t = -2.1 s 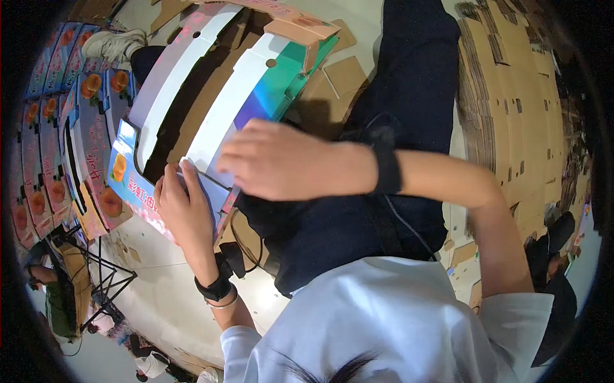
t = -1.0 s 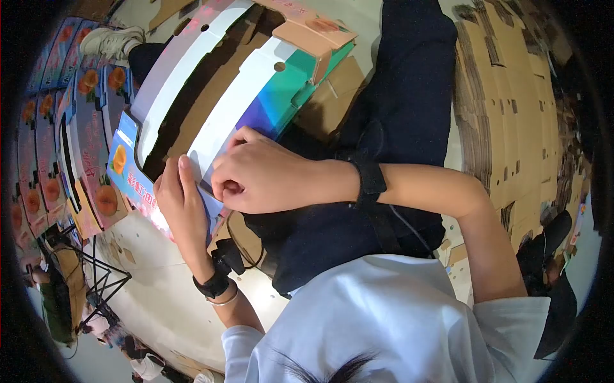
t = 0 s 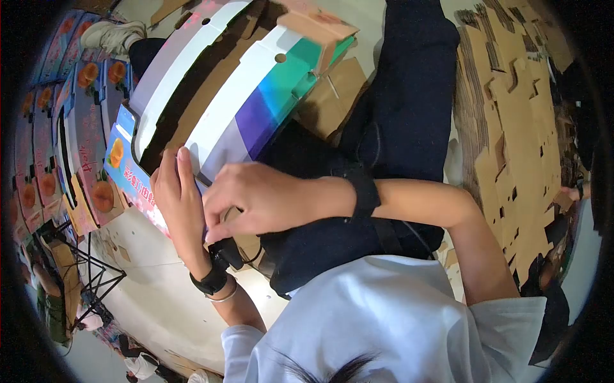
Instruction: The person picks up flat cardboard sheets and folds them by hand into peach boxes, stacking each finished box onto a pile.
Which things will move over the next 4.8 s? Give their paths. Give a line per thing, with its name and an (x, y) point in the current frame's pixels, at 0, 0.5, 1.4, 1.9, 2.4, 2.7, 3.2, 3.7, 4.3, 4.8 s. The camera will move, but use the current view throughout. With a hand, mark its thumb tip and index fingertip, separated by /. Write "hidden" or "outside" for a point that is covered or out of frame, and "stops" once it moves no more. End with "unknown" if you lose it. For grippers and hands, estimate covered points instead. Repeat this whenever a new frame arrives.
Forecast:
printed cardboard peach box: (221, 103) (217, 107) (215, 116) (221, 119) (211, 123) (217, 123) (202, 124) (228, 87) (227, 76) (241, 9)
left hand: (183, 150)/(185, 157) (184, 153)/(184, 150) (184, 155)/(187, 153) (178, 164)/(185, 161) (154, 181)/(178, 176) (157, 183)/(185, 194) (169, 172)/(189, 183) (158, 124)/(165, 146) (169, 175)/(148, 163) (100, 174)/(81, 169)
right hand: (215, 237)/(227, 225) (231, 208)/(229, 192) (225, 212)/(228, 200) (228, 211)/(224, 202) (214, 246)/(216, 232) (221, 231)/(223, 212) outside (289, 28)/(304, 32) (298, 28)/(322, 31) (391, 34)/(395, 22)

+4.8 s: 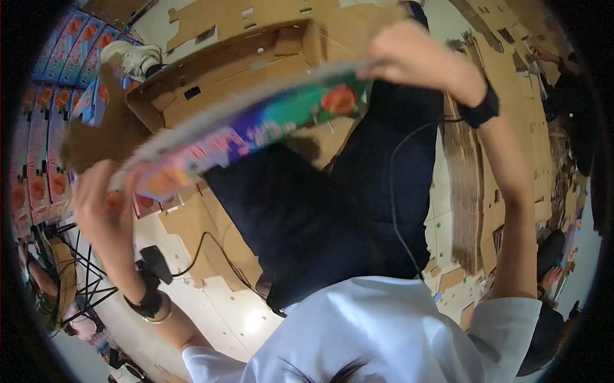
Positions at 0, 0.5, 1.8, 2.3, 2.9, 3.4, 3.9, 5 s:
printed cardboard peach box: (251, 94) (264, 53) outside outside outside outside outside outside
printed cardboard peach box: (106, 101) (106, 101) (106, 101) (106, 101) (106, 101) (106, 101) (106, 101) (91, 122)
left hand: (127, 181)/(111, 173) (169, 172)/(159, 157) (208, 72)/(201, 56) (206, 69)/(206, 46) (211, 63)/(210, 42) (209, 62)/(209, 45) (140, 70)/(134, 60) (76, 156)/(80, 173)
right hand: (372, 79)/(376, 67) (418, 115)/(424, 98) (350, 25)/(352, 19) (361, 22)/(345, 6) (359, 7)/outside (351, 12)/outside (291, 111)/(278, 101) (346, 40)/(334, 45)

